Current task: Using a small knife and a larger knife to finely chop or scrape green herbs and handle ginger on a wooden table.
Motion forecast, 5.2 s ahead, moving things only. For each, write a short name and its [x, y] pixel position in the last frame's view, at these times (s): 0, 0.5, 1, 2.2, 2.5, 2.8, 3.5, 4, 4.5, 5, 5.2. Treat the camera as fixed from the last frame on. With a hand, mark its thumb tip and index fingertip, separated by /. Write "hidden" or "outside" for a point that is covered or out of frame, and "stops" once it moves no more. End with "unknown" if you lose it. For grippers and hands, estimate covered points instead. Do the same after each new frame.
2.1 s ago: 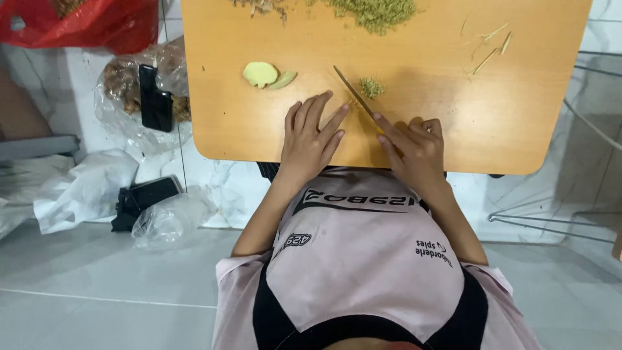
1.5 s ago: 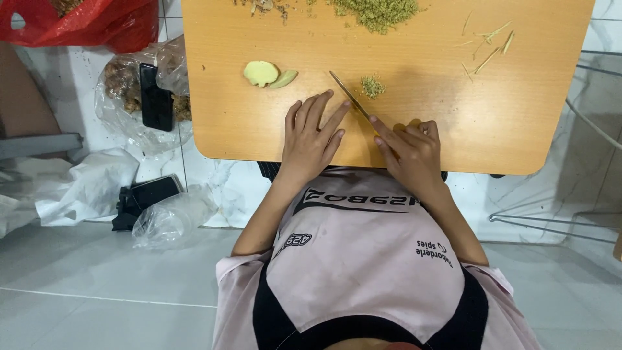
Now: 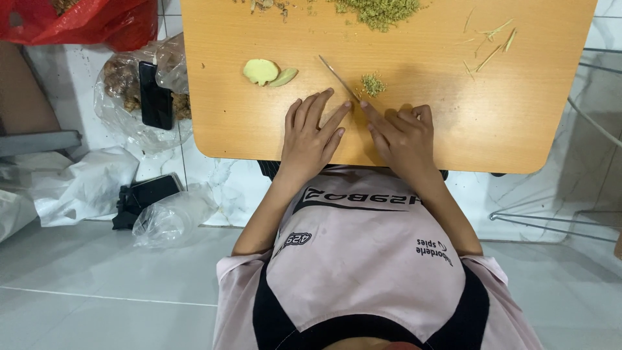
small knife with yellow handle: [358, 98] [359, 107] [367, 107] [359, 109] [356, 109] [365, 105] [407, 105] [417, 103] [400, 106] [375, 117] [374, 117]
thin ginger sliver: hidden hidden hidden hidden hidden hidden hidden hidden [347, 107] [342, 93] [338, 100]
left hand: [344, 126]/[351, 103] [344, 126]/[351, 104] [344, 127]/[349, 103] [343, 127]/[349, 105] [342, 126]/[348, 104] [345, 123]/[347, 106] [348, 102]/[351, 103] [357, 111]/[364, 100] [341, 109]/[344, 108] [339, 105]/[342, 87] [334, 103]/[333, 102]
right hand: [371, 118]/[360, 104] [374, 126]/[362, 111] [380, 127]/[369, 112] [372, 128]/[361, 112] [370, 129]/[359, 111] [379, 127]/[369, 106] [410, 127]/[417, 105] [420, 131]/[430, 106] [402, 131]/[411, 109] [384, 136]/[382, 117] [384, 136]/[380, 116]

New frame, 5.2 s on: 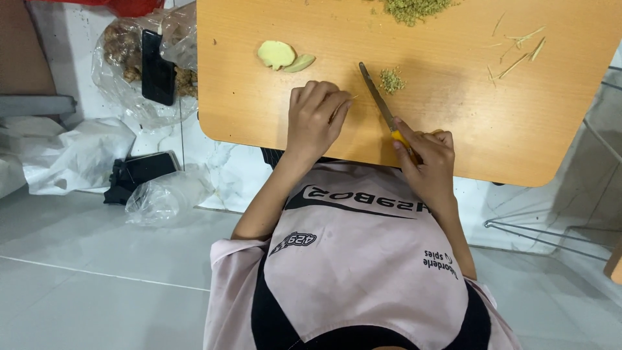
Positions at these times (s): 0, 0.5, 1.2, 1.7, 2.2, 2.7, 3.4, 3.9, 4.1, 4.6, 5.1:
small knife with yellow handle: [389, 119] [379, 123] [372, 116] [369, 112] [372, 106] [369, 110] [369, 109] [369, 108] [368, 110] [418, 103] [391, 119]
left hand: [349, 100]/[349, 98] [350, 102]/[345, 87] [355, 100]/[345, 79] [354, 100]/[344, 79] [353, 98]/[346, 74] [352, 95]/[347, 72] [354, 97]/[346, 77] [356, 94]/[346, 78] [356, 95]/[346, 77] [377, 85]/[376, 84] [388, 93]/[380, 92]
right hand: [397, 139]/[395, 118] [387, 141]/[380, 120] [385, 138]/[374, 120] [380, 133]/[370, 116] [382, 125]/[377, 108] [379, 130]/[375, 112] [378, 129]/[373, 113] [376, 130]/[373, 113] [375, 131]/[372, 112] [420, 126]/[424, 107] [400, 140]/[396, 121]

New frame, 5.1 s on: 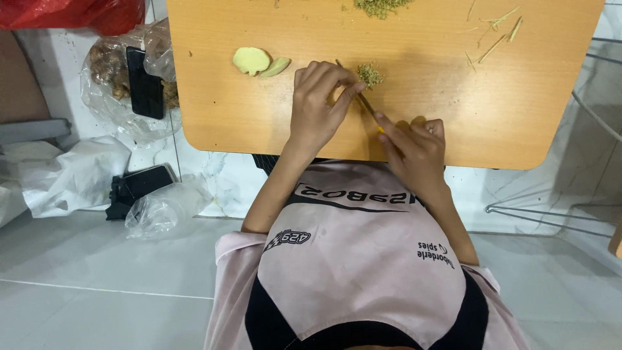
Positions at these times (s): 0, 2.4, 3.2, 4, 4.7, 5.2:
small knife with yellow handle: [372, 111] [400, 111] [398, 110] [390, 103] [374, 111] [375, 111]
thicker ginger strip: [515, 28] [515, 28] hidden hidden [309, 85] [255, 90]
left hand: [365, 85]/[356, 85] outside/[504, 6] [524, 7]/[540, 1] [324, 92]/[326, 83] [305, 89]/[304, 94] [246, 92]/[250, 86]
right hand: [383, 132]/[376, 113] [400, 127]/[405, 106] [399, 126]/[404, 107] [394, 131]/[399, 108] [379, 133]/[381, 112] [380, 134]/[380, 113]

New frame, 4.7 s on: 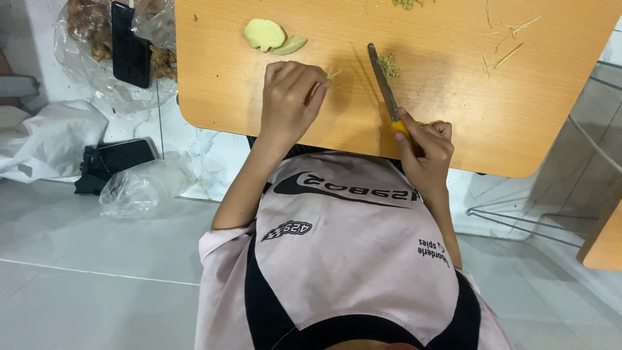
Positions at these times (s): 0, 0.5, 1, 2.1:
thicker ginger strip: [331, 75] [277, 74] [267, 68] hidden
left hand: [326, 79]/[325, 83] [267, 75]/[271, 69] [259, 76]/[259, 73] [307, 89]/[312, 72]

